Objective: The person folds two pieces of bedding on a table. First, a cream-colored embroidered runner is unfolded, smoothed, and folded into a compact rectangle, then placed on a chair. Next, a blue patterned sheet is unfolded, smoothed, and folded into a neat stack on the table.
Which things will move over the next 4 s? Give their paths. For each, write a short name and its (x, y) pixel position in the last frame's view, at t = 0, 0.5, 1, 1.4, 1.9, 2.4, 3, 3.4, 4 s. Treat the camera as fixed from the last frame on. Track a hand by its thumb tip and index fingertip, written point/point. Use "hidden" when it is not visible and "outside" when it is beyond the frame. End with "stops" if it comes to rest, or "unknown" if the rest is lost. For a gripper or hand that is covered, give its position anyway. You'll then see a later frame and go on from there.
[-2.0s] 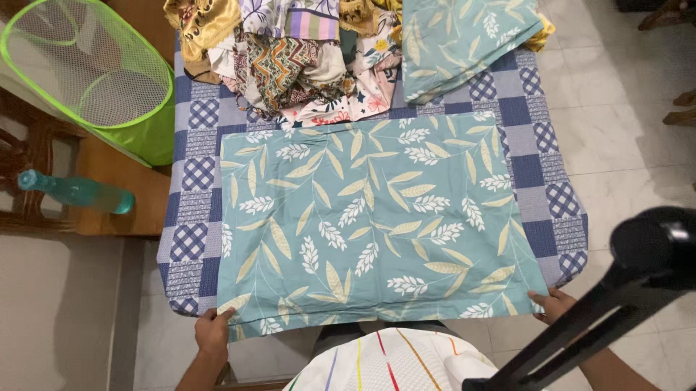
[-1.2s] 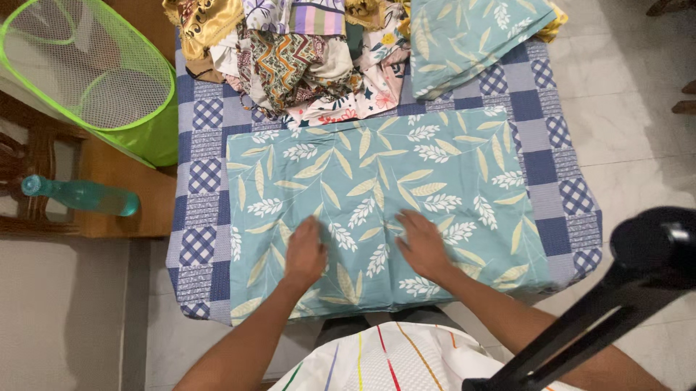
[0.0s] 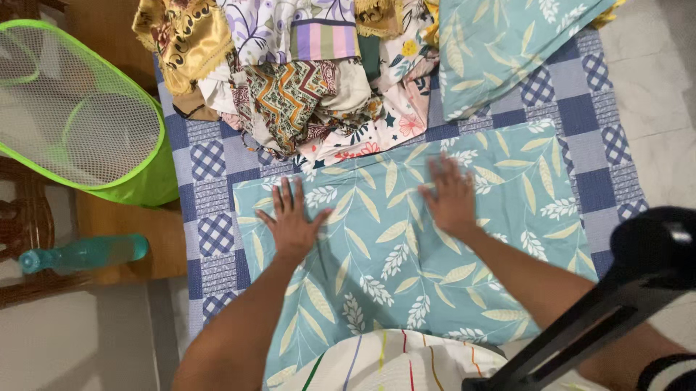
left hand: (333, 210)/(300, 178) (321, 206)/(287, 177) (401, 224)/(392, 196) (377, 235)/(359, 205) (322, 249)/(297, 226) (417, 282)/(400, 252) (365, 300)/(334, 270) (328, 309)/(296, 287) (434, 304)/(414, 273)
right hand: (418, 191)/(431, 161) (519, 133)/(548, 114) (403, 221)/(403, 193) (471, 208)/(483, 178) (541, 195)/(562, 170) (445, 270)/(448, 240) (510, 257)/(522, 227) (547, 245)/(567, 217) (436, 308)/(436, 276)

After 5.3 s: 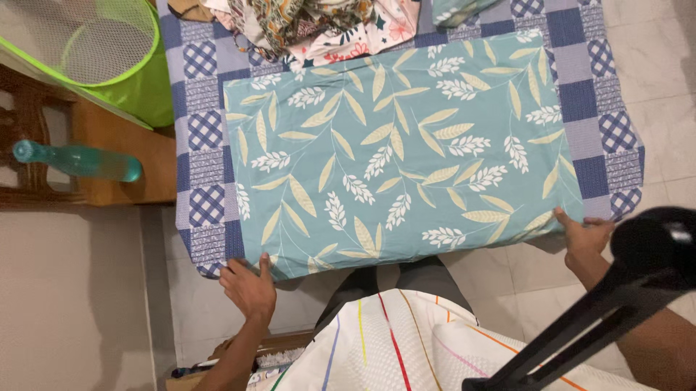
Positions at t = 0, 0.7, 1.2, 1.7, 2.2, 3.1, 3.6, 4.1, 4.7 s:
teal leaf-patterned sheet: (399, 154) (393, 173) (380, 189) (341, 199) (328, 195) (334, 199) (321, 197) (320, 193) (323, 188)
left hand: (266, 255)/(244, 263) (256, 273)/(243, 285) (240, 277)/(243, 289) (245, 281)/(229, 284) (294, 271)/(286, 269) (287, 308)/(281, 310) (256, 321)/(255, 321) (246, 325)/(246, 326) (252, 317)/(239, 310)
right hand: (558, 210)/(593, 213) (569, 262)/(584, 264) (521, 222)/(529, 212) (319, 273)/(325, 257) (313, 267)/(310, 256) (299, 142)/(291, 140) (249, 123)/(243, 120) (210, 132)/(206, 131) (232, 185)/(219, 153)

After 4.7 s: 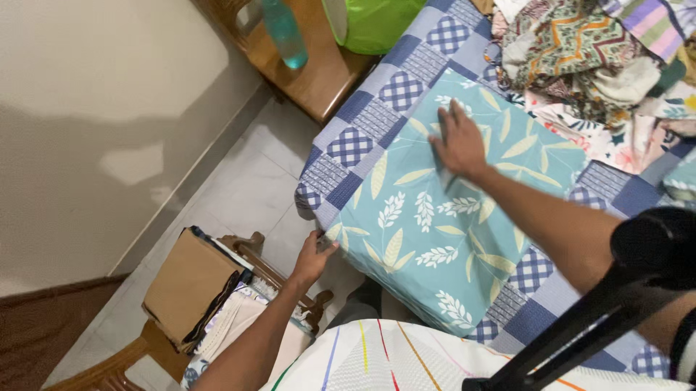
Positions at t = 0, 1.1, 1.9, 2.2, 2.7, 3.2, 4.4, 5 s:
left hand: (337, 244)/(323, 228) (399, 258)/(406, 241) (461, 314)/(489, 308) (471, 314)/(497, 314) (485, 306)/(510, 300) (493, 313)/(522, 293) (482, 262)/(500, 232) (440, 159)/(434, 129)
right hand: (430, 135)/(445, 105) (493, 267)/(516, 252) (523, 243)/(548, 224) (553, 211)/(581, 198) (561, 202)/(585, 182) (547, 242)/(561, 218) (500, 260)/(510, 229) (498, 254)/(509, 223)

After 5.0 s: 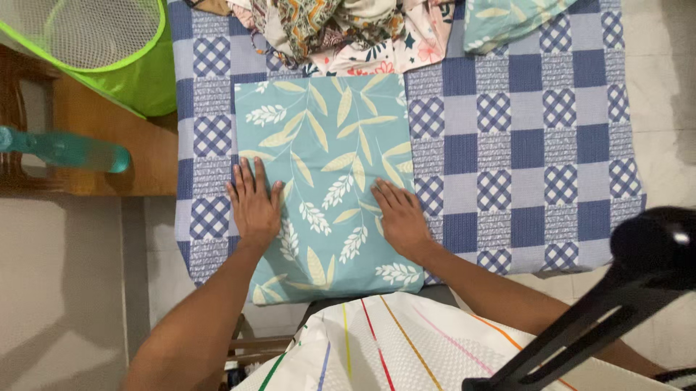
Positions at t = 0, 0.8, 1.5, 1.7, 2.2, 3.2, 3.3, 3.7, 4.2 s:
left hand: (278, 181)/(253, 158) (320, 108)/(299, 78) (329, 151)/(314, 122) (347, 168)/(338, 140) (274, 207)/(254, 179) (306, 286)/(301, 254) (297, 296)/(290, 264) (278, 305)/(249, 304) (279, 308)/(271, 303)
right hand: (386, 217)/(373, 186) (348, 161)/(344, 91) (346, 159)/(350, 126) (350, 180)/(350, 150) (382, 196)/(394, 166) (413, 262)/(417, 227) (420, 268)/(423, 234) (419, 293)/(432, 270) (415, 299)/(420, 299)

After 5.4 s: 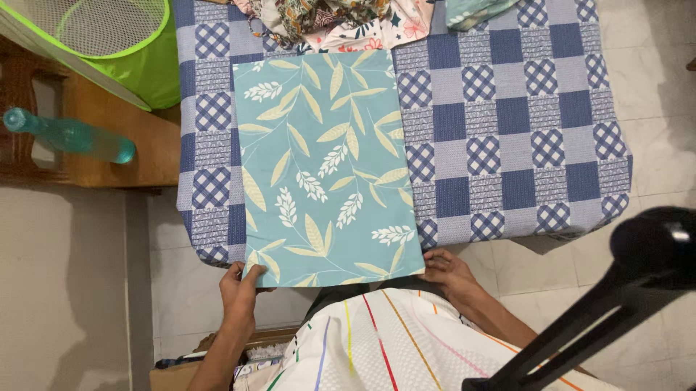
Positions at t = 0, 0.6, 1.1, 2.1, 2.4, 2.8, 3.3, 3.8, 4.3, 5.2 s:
teal leaf-patterned sheet: (324, 168) (322, 171) (322, 172) (329, 173) (329, 174) (325, 168) (322, 149) stops
left hand: (262, 267)/(259, 270) (263, 266)/(260, 270) (262, 268)/(258, 272) (252, 270)/(245, 265) (246, 266)/(249, 252) (226, 250)/(242, 248) (240, 177)/(238, 185) (252, 171)/(242, 151) (249, 167)/(240, 150) (244, 147)/(231, 136)
right hand: (423, 276)/(424, 258) (409, 265)/(410, 251) (405, 260)/(402, 247) (428, 272)/(417, 267) (429, 278)/(418, 266) (424, 239)/(423, 235) (404, 148)/(402, 152) (382, 155)/(386, 147) (386, 154)/(390, 146) (389, 142)/(395, 133)

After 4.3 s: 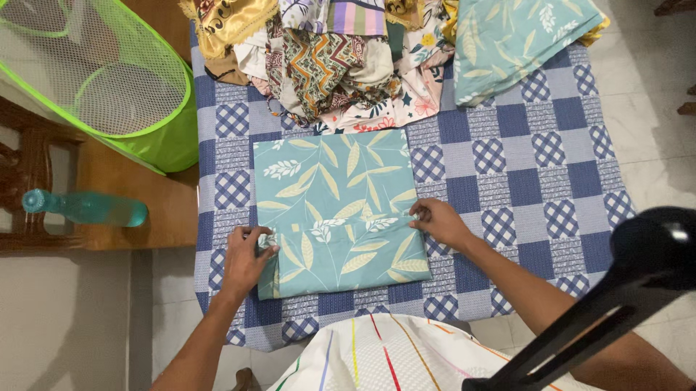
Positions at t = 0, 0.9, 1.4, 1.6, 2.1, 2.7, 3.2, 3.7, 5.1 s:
teal leaf-patterned sheet: (339, 213) (340, 212) (340, 197) (341, 190) (343, 182) (345, 181) (343, 180) (345, 186) (349, 186)
left hand: (278, 250)/(268, 233) (271, 230)/(258, 219) (268, 171)/(262, 171) (270, 159)/(262, 160) (273, 142)/(265, 144) (271, 141)/(264, 141) (282, 192)/(264, 201) (281, 229)/(273, 231) (377, 222)/(368, 191)
right hand: (409, 226)/(412, 217) (412, 214)/(415, 204) (404, 156)/(409, 153) (404, 144)/(409, 140) (403, 129)/(407, 125) (405, 121)/(409, 120) (418, 197)/(426, 197) (421, 206)/(426, 210) (382, 207)/(387, 178)

